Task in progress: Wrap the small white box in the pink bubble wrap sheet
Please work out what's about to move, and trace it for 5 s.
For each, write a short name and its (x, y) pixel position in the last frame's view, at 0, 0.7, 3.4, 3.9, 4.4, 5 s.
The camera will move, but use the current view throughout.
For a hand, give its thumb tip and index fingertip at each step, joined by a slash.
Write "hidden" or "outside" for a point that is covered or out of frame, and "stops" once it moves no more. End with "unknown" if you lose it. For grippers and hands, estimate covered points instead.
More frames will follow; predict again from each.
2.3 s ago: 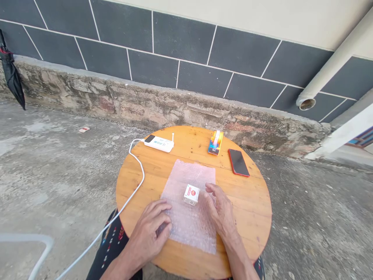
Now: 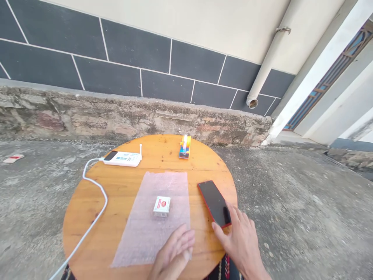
smartphone in red case: (215, 204) (208, 245) (210, 163) (206, 164) stops
left hand: (190, 242)/(192, 224) (194, 222)/(209, 222) (131, 274)/(137, 254) (147, 247)/(154, 234) (151, 243)/(159, 233) (136, 259)/(145, 246)
right hand: (218, 221)/(225, 204) outside/(229, 250) (219, 174)/(219, 173) (194, 196)/(194, 188) (167, 211)/(159, 195) (173, 253)/(167, 253)

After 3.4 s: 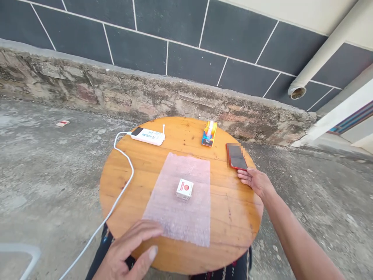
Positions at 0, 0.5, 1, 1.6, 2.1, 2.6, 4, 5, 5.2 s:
small white box with red logo: (185, 189) (185, 189) (184, 188) (184, 189) (184, 189) (184, 189) (184, 210) (179, 212) (179, 208)
pink bubble wrap sheet: (181, 198) (181, 198) (181, 198) (181, 198) (181, 198) (181, 207) (186, 197) (184, 193) (185, 191)
left hand: (156, 246)/(161, 229) (169, 225)/(176, 215) (172, 221)/(180, 215) (158, 232)/(167, 223) (165, 236)/(176, 226) (169, 234)/(177, 240) (178, 204)/(181, 209) (180, 203)/(182, 206) (172, 199)/(174, 197)
right hand: (245, 169)/(245, 169) (218, 187)/(217, 178) (188, 196)/(182, 179) (192, 237)/(187, 235) (193, 237)/(186, 235) (195, 265)/(192, 251) (208, 211)/(213, 223) (191, 219)/(182, 213) (188, 213)/(182, 211)

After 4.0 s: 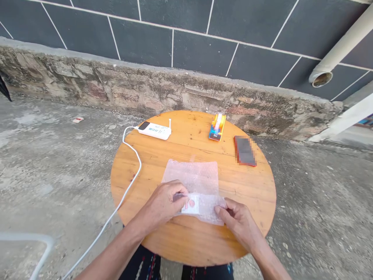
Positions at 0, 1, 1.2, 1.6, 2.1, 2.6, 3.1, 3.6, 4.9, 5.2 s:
small white box with red logo: (191, 205) (186, 206) (186, 202) (186, 201) (186, 201) (183, 198) (184, 195) hidden (193, 206) (194, 207)
pink bubble wrap sheet: (193, 191) (191, 188) (192, 186) (187, 187) (189, 188) (189, 186) (192, 184) (194, 181) (200, 194) (200, 193)
left hand: (185, 199)/(188, 204) (187, 197)/(189, 200) (179, 193)/(181, 191) (157, 210)/(156, 199) (172, 201)/(171, 204) (174, 196)/(163, 185) (180, 195)/(177, 197) (181, 194)/(181, 197) (185, 208)/(192, 212) (184, 208)/(192, 213)
right hand: (216, 207)/(221, 219) (198, 214)/(189, 207) (195, 208)/(189, 206) (195, 207)/(189, 206) (195, 208)/(190, 206) (191, 206)/(188, 205) (191, 205)/(188, 207) (190, 206)/(185, 203) (233, 220)/(230, 207) (221, 220)/(219, 212)

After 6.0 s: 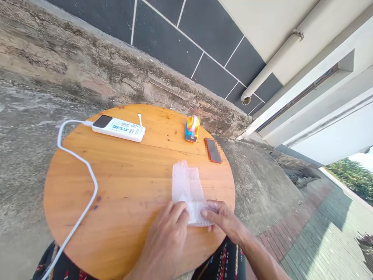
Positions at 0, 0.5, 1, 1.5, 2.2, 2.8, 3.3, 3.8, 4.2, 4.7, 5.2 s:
pink bubble wrap sheet: (191, 194) (189, 193) (188, 191) (186, 190) (184, 190) (184, 190) (188, 195) (187, 197) (185, 196) (184, 196) (190, 197)
left hand: (181, 218)/(189, 226) (181, 218)/(191, 224) (183, 220)/(190, 226) (180, 219)/(191, 223) (183, 219)/(195, 222) (189, 216)/(193, 215) (184, 216)/(190, 220) (183, 217)/(190, 219) (183, 217)/(191, 219) (183, 217)/(190, 221) (185, 218)/(194, 219)
right hand: (204, 212)/(202, 219) (195, 207)/(205, 213) (195, 205)/(198, 209) (196, 215)/(194, 211) (201, 218)/(193, 198) (198, 221)/(194, 191) (206, 198)/(195, 193) (199, 194)/(193, 197) (189, 192)/(185, 198) (186, 192)/(180, 196) (201, 213)/(193, 203)

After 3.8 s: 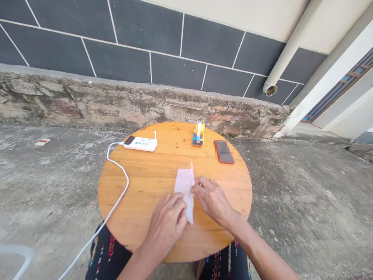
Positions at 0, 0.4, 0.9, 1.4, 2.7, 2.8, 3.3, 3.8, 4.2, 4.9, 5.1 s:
small white box with red logo: hidden hidden hidden hidden hidden hidden hidden (182, 207) (184, 200) (183, 200) (181, 201)
left hand: (180, 209)/(186, 212) (180, 210)/(187, 212) (179, 210)/(186, 214) (179, 210)/(189, 212) (178, 205)/(182, 203) (174, 199)/(181, 196) (177, 196)/(188, 196) (177, 191)/(185, 194) (173, 191)/(182, 190) (171, 198)/(179, 192) (169, 187)/(174, 188)
right hand: (198, 191)/(192, 194) (188, 189)/(184, 195) (187, 190)/(180, 192) (194, 206)/(187, 197) (188, 215)/(181, 202) (187, 215)/(181, 201) (189, 214)/(183, 201) (188, 208)/(183, 199) (185, 194)/(184, 197) (182, 210)/(180, 194) (183, 211)/(179, 195)

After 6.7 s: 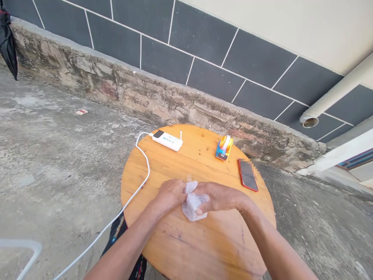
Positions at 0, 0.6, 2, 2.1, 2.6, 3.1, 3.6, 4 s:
small white box with red logo: (195, 206) (194, 195) (194, 208) (193, 208) (194, 208) stops
pink bubble wrap sheet: (194, 203) (192, 195) (193, 208) (193, 208) (194, 208) (195, 209) stops
left hand: (185, 196)/(183, 200) (174, 195)/(182, 191) (189, 208)/(193, 196) (189, 208)/(193, 196) (190, 208)/(193, 197) (191, 209)/(194, 196) (193, 209)/(194, 197) (195, 208)/(194, 197)
right hand: (197, 211)/(195, 204) (190, 190)/(187, 188) (207, 193)/(202, 190) (205, 188)/(201, 186) (200, 184)/(194, 182) (203, 182)/(197, 186) (199, 188)/(195, 183) (200, 194)/(197, 190)

